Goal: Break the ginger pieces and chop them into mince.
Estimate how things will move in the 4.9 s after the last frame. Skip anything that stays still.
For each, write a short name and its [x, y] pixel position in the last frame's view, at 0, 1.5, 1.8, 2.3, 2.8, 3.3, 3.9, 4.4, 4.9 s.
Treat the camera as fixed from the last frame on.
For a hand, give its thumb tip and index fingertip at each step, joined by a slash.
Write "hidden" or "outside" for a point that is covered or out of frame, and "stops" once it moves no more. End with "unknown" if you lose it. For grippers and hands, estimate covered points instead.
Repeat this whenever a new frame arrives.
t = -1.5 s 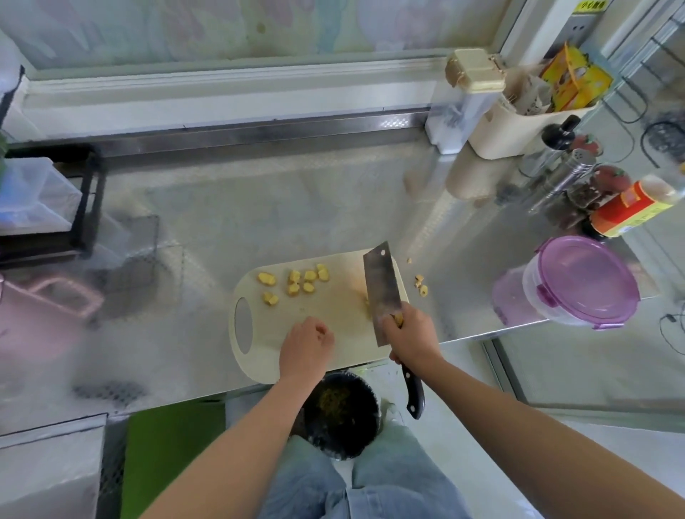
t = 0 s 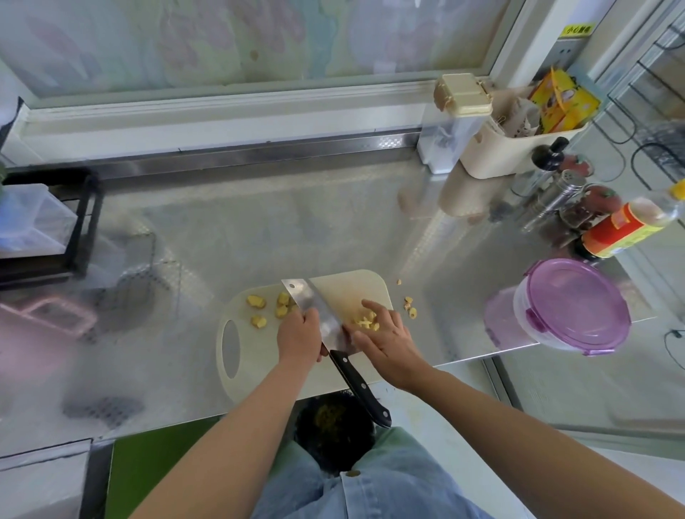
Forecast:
cleaver with black handle: [330, 337] [340, 286] [340, 286] [344, 290] [346, 316] [345, 321] [352, 344] [352, 342] [353, 337]
peeled ginger piece: hidden [313, 294] [314, 299] [326, 328] [317, 344] [318, 345] [324, 343] [333, 342] [338, 341]
left hand: [306, 313]/[314, 328] [308, 288]/[307, 281] [309, 289]/[308, 284] [327, 323]/[325, 320] [322, 342]/[316, 323] [320, 344]/[317, 333] [321, 339]/[320, 342] [332, 340]/[329, 341] [339, 335]/[332, 337]
right hand: [355, 328]/[343, 331] [350, 302]/[350, 302] [349, 301]/[350, 302] [353, 305]/[361, 311] [359, 331]/[362, 339] [360, 337]/[364, 343] [369, 363]/[376, 367] [370, 350]/[377, 358] [369, 346]/[374, 354]

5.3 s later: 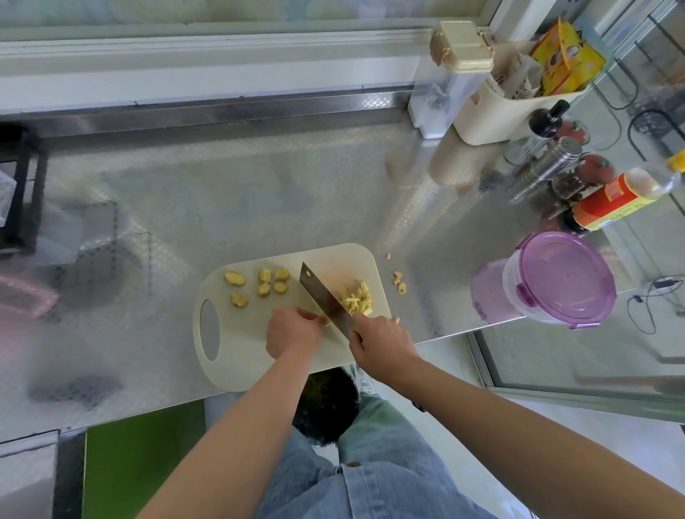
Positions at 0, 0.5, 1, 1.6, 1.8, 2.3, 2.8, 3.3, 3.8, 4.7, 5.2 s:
cleaver with black handle: [338, 316] [337, 307] [334, 311] [334, 306] [333, 308] [334, 301] stops
left hand: [326, 314]/[319, 316] [325, 316]/[320, 318] [326, 313]/[320, 318] [325, 315]/[320, 317] [325, 315]/[322, 317] [321, 318]/[318, 320] [322, 316]/[320, 317] [320, 318]/[320, 317] [320, 317]/[320, 317] [319, 318]/[319, 320] [302, 316]/[306, 321]
right hand: [354, 327]/[357, 329] [350, 320]/[357, 325] [348, 324]/[356, 332] [348, 320]/[357, 329] [347, 323]/[355, 331] [346, 316]/[355, 325] [344, 322]/[352, 331] [342, 320]/[351, 329] [340, 320]/[346, 324] [339, 324]/[345, 329] [335, 316]/[342, 321]

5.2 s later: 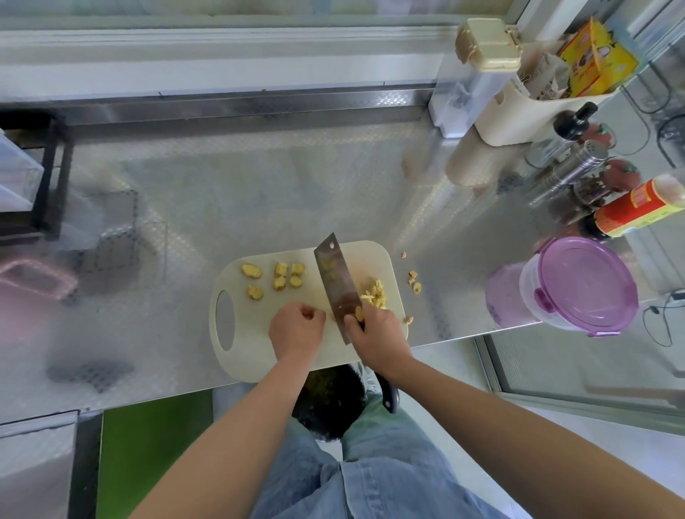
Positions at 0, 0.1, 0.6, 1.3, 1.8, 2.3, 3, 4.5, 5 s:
cleaver with black handle: [344, 299] [338, 304] [351, 296] [351, 269] [355, 279] [350, 300] [350, 297] [343, 288] [342, 295]
peeled ginger piece: [298, 269] [298, 269] [298, 269] [320, 282] [336, 291] [338, 312] stops
left hand: [316, 311]/[320, 316] [312, 312]/[313, 315] [306, 300]/[306, 304] [292, 261]/[291, 261] [343, 288]/[332, 293] [334, 305]/[331, 311] [337, 306]/[336, 316] stops
right hand: [350, 313]/[356, 318] [344, 318]/[349, 320] [358, 308]/[363, 313] [359, 282]/[366, 290] [365, 292]/[375, 301] [363, 316]/[371, 323] [360, 309]/[367, 318] [354, 302]/[357, 300] [353, 311]/[356, 311]

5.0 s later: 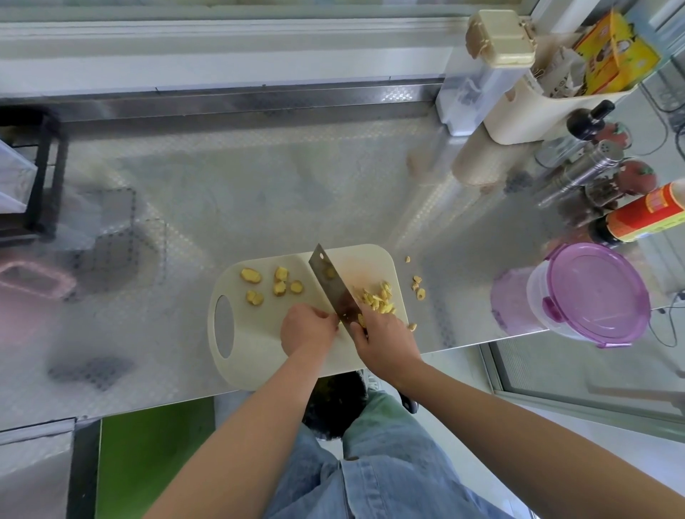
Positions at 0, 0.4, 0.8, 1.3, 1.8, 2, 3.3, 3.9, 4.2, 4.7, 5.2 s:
cleaver with black handle: [344, 302] [345, 302] [340, 300] [343, 302] [342, 302] [341, 296] [357, 288] [367, 297] [353, 307] stops
peeled ginger piece: [296, 287] [296, 287] [296, 287] [296, 287] [296, 287] [296, 287] hidden [322, 304] [338, 320] stops
left hand: [335, 315]/[336, 324] [336, 315]/[335, 325] [335, 317]/[336, 330] [333, 320]/[335, 333] [334, 315]/[335, 324] [335, 319]/[336, 329] [290, 280]/[291, 285] [324, 303]/[318, 307] [340, 318]/[334, 323] stops
right hand: [354, 319]/[357, 318] [356, 317]/[362, 324] [351, 317]/[356, 319] [352, 319]/[355, 321] [351, 319]/[358, 322] [351, 310]/[357, 316] [365, 304]/[368, 308] [374, 315]/[381, 327] [365, 323]/[373, 331] stops

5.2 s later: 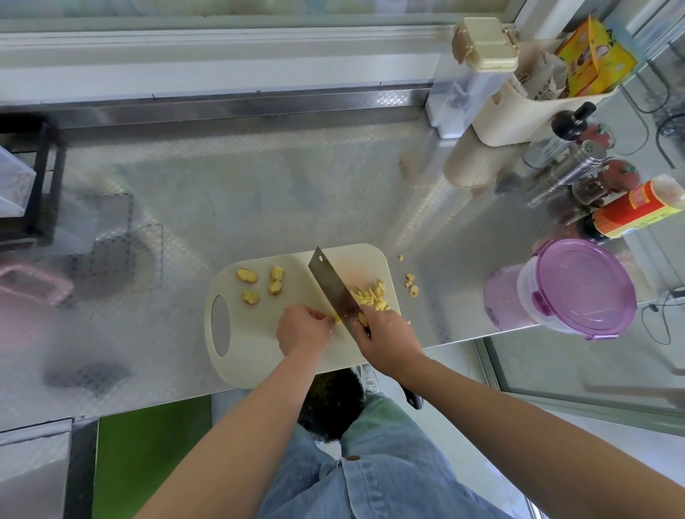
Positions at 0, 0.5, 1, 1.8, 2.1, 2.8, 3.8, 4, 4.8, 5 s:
cleaver with black handle: [344, 304] [347, 294] [342, 305] [341, 303] [339, 305] [341, 301] [337, 302] [336, 304] [329, 307] [348, 299]
left hand: [334, 314]/[329, 321] [333, 315]/[331, 324] [333, 317]/[331, 324] [332, 317]/[331, 319] [331, 318]/[332, 319] [332, 316]/[330, 317] [330, 319]/[330, 320] [331, 318]/[331, 320] [309, 316]/[315, 324] [292, 308]/[296, 311]
right hand: [356, 317]/[365, 328] [357, 310]/[364, 319] [352, 314]/[364, 327] [352, 316]/[361, 325] [352, 318]/[361, 329] [353, 315]/[361, 322] [348, 315]/[358, 322] [348, 317]/[358, 325] [338, 320]/[349, 330] [357, 315]/[363, 328]

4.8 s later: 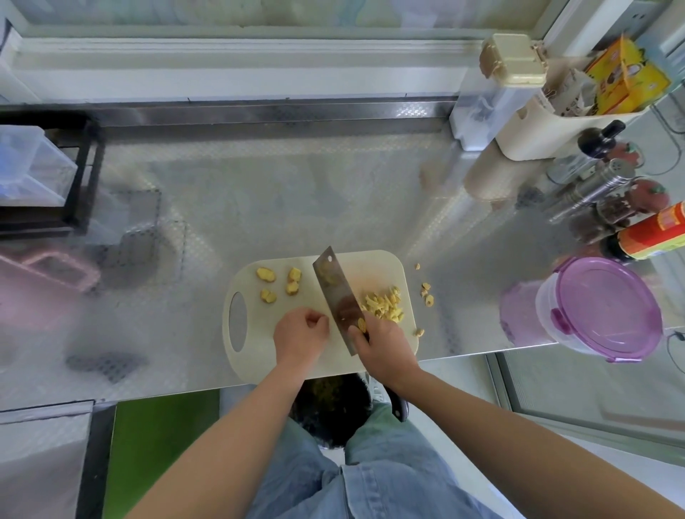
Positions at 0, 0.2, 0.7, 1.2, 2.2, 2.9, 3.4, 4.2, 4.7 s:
cleaver with black handle: [345, 310] [363, 304] [351, 293] [359, 293] [360, 309] [352, 316] [355, 310] stops
peeled ginger piece: [292, 288] [292, 288] [290, 287] [308, 301] [344, 329] stops
left hand: [324, 318]/[329, 326] [308, 309]/[311, 313] [294, 269]/[287, 297] [330, 293]/[324, 294] [346, 323]/[344, 338] [347, 324]/[344, 332] [347, 326]/[346, 337] [346, 324]/[345, 331] [344, 329]/[347, 336]
right hand: [352, 324]/[362, 335] [371, 320]/[376, 334] [361, 308]/[368, 321] [369, 309]/[377, 320] [372, 326]/[382, 335] [362, 331]/[370, 340] [367, 325]/[372, 331] [359, 330]/[366, 336] [364, 327]/[371, 333]

